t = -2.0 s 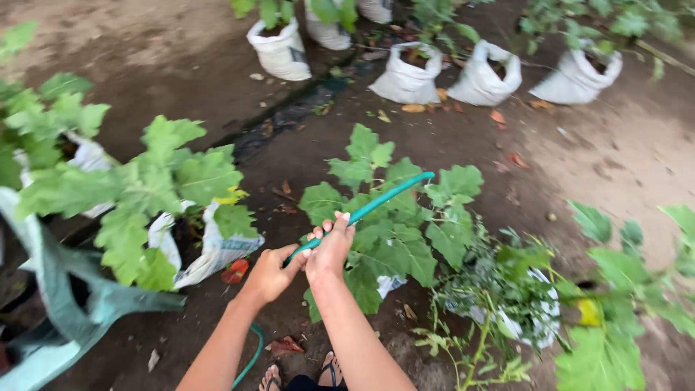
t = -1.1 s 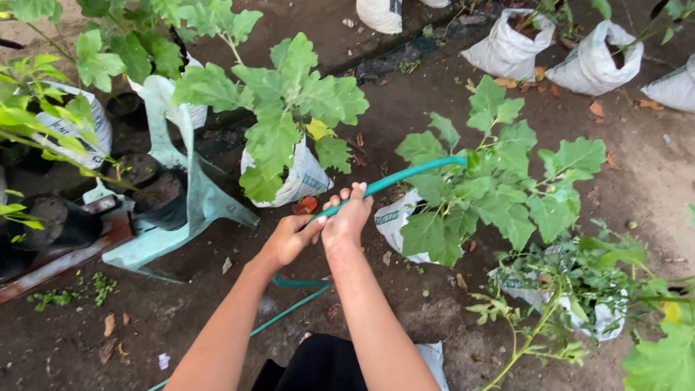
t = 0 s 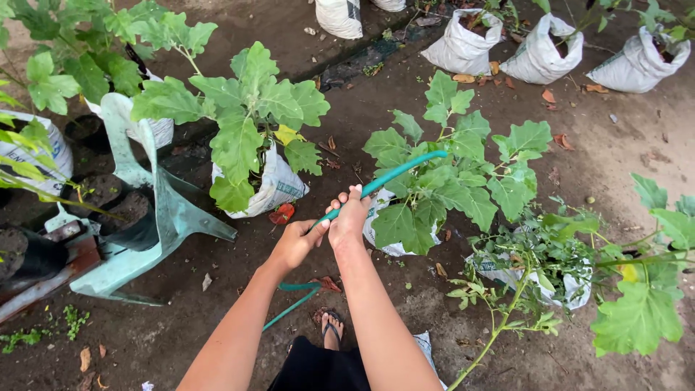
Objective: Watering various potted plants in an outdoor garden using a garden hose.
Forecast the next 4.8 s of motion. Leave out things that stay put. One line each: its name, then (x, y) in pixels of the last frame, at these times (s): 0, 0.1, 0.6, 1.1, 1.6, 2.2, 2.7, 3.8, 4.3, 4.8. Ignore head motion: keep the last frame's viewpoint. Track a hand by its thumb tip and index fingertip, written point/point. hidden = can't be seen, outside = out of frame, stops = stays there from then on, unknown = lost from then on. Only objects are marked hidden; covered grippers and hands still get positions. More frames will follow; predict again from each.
green garden hose: (331, 215) (332, 217) (336, 220) (366, 199) (369, 200) (371, 201) (369, 203) (369, 202) (373, 204) (330, 206)
left hand: (326, 222)/(314, 245) (328, 224)/(316, 246) (332, 228)/(320, 251) (335, 229)/(325, 253) (338, 231)/(329, 253) (338, 231)/(329, 254) (338, 232)/(329, 255) (339, 233)/(331, 256) (344, 234)/(336, 257) (307, 242)/(306, 265)
right hand: (358, 186)/(352, 190) (358, 187)/(353, 191) (353, 192)/(356, 193) (349, 197)/(351, 199) (349, 197)/(353, 199) (349, 198)/(354, 200) (349, 200)/(354, 201) (349, 199)/(354, 201) (354, 201)/(359, 202) (311, 206)/(317, 208)

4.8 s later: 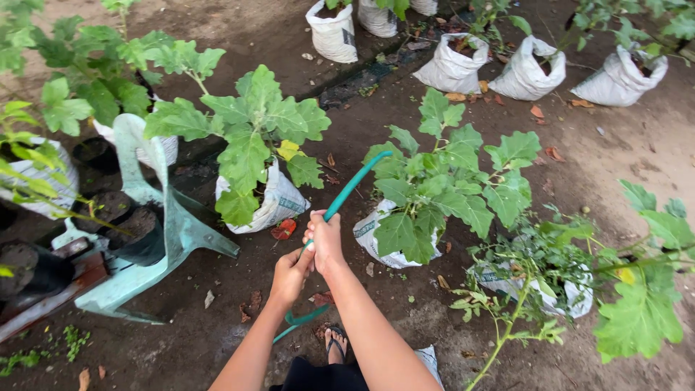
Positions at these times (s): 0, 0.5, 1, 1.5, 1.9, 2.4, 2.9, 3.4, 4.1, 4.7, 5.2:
green garden hose: (331, 212) (218, 249) (199, 233) (200, 218) (192, 205) (191, 204) (194, 205) (196, 207) (197, 210) stops
left hand: (310, 247)/(310, 269) (219, 263)/(232, 278) (201, 242)/(218, 262) (202, 226)/(220, 246) (193, 214)/(205, 235) (185, 212)/(194, 235) (186, 215)/(193, 237) (189, 216)/(197, 236) (189, 218)/(199, 238) stops
right hand: (313, 212)/(319, 214) (232, 256)/(228, 261) (242, 308)/(236, 299) (240, 302)/(239, 286) (219, 286)/(227, 278) (199, 276)/(204, 264) (196, 273)/(207, 272) (198, 278)/(211, 278) (203, 278)/(215, 280) stops

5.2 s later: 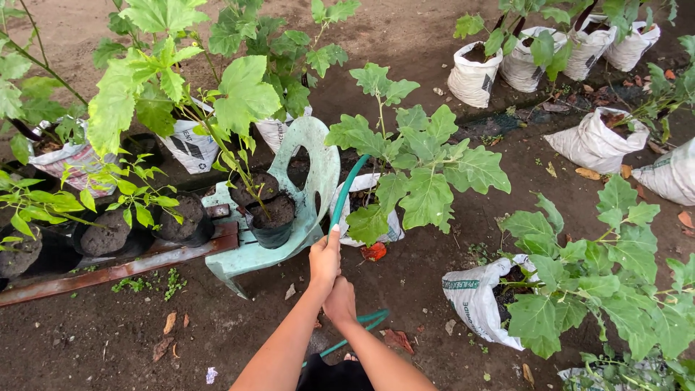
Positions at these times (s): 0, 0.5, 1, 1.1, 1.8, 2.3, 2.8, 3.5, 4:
green garden hose: (336, 218) (335, 220) (327, 229) (320, 236) (258, 286) (255, 295) stops
left hand: (334, 227)/(337, 249) (334, 228)/(336, 250) (326, 239)/(327, 260) (319, 247)/(320, 269) (258, 302)/(271, 325) (256, 311)/(269, 335) stops
right hand: (321, 283)/(328, 288) (321, 286)/(327, 289) (312, 295)/(318, 298) (306, 304)/(313, 307) (277, 360)/(283, 361) (278, 369)/(285, 373) (278, 370)/(283, 371) (278, 366)/(284, 367) (279, 366)/(283, 365)

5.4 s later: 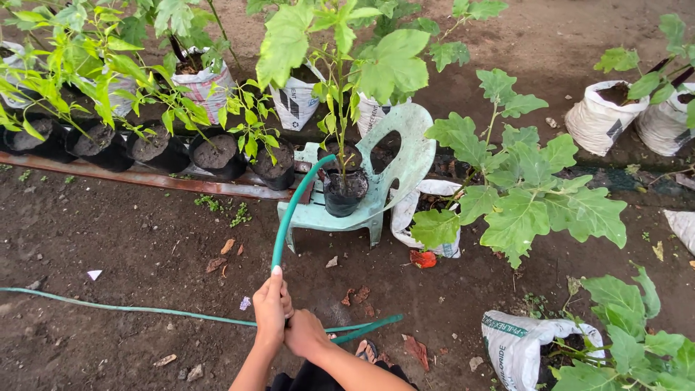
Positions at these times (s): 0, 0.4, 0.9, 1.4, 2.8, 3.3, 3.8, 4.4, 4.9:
green garden hose: (277, 257) (283, 231) (289, 215) (289, 213) (292, 207) (290, 187) (305, 256) (296, 245) (302, 247)
left hand: (274, 270)/(281, 293) (281, 242)/(287, 266) (287, 225)/(294, 250) (288, 224)/(294, 248) (291, 218)/(298, 241) (290, 196)/(295, 220) (290, 190)/(298, 213) (289, 169)/(299, 185) (303, 169)/(309, 182)
right hand: (284, 329)/(290, 333) (289, 301)/(294, 304) (294, 288)/(301, 291) (295, 285)/(301, 289) (298, 281)/(305, 284) (303, 282)/(309, 279) (315, 282)/(317, 277) (319, 284)/(321, 280) (324, 285)/(324, 280)

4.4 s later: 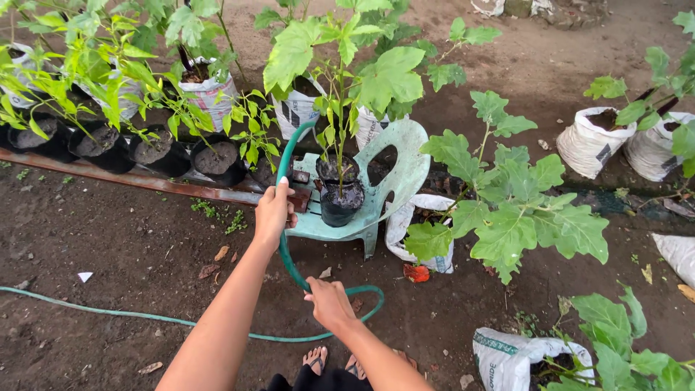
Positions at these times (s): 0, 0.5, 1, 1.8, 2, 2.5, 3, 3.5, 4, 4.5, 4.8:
green garden hose: (286, 256) (292, 259) (267, 273) (239, 279) (227, 278) (208, 273) (209, 274) (213, 280) (183, 276) (186, 267) (187, 261)
left hand: (283, 180)/(292, 196) (296, 180)/(302, 193) (257, 190)/(261, 193) (225, 206)/(235, 205) (216, 207)/(226, 207) (201, 202)/(214, 202) (200, 201)/(211, 202) (205, 204)/(217, 205) (156, 198)/(170, 199) (160, 187)/(172, 188) (164, 178)/(176, 181)
right hand: (307, 296)/(309, 292) (312, 298)/(313, 292) (316, 317)/(310, 309) (297, 321)/(291, 313) (284, 319)/(281, 312) (265, 317)/(261, 307) (268, 316)/(261, 304) (271, 328)/(261, 308) (248, 309)/(245, 301) (247, 302)/(244, 294) (241, 299)/(240, 292)

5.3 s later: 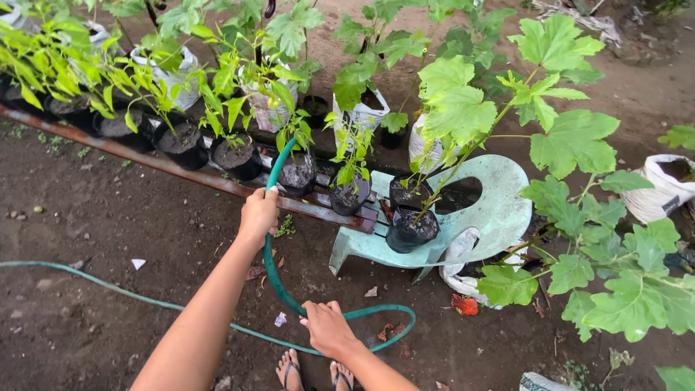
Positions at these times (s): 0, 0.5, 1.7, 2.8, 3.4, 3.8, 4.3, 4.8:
green garden hose: (273, 277) (268, 242) (387, 66) (382, 48) (390, 47) (399, 52) (401, 49) (396, 53)
left hand: (274, 189)/(279, 197) (294, 162)/(297, 168) outside outside outside outside stops
right hand: (304, 322)/(305, 313) (284, 300)/(288, 292) (369, 111)/(373, 103) (362, 98)/(373, 93) (368, 99)/(380, 93) (378, 102)/(388, 96) (377, 100)/(387, 96) (374, 99)/(382, 96)

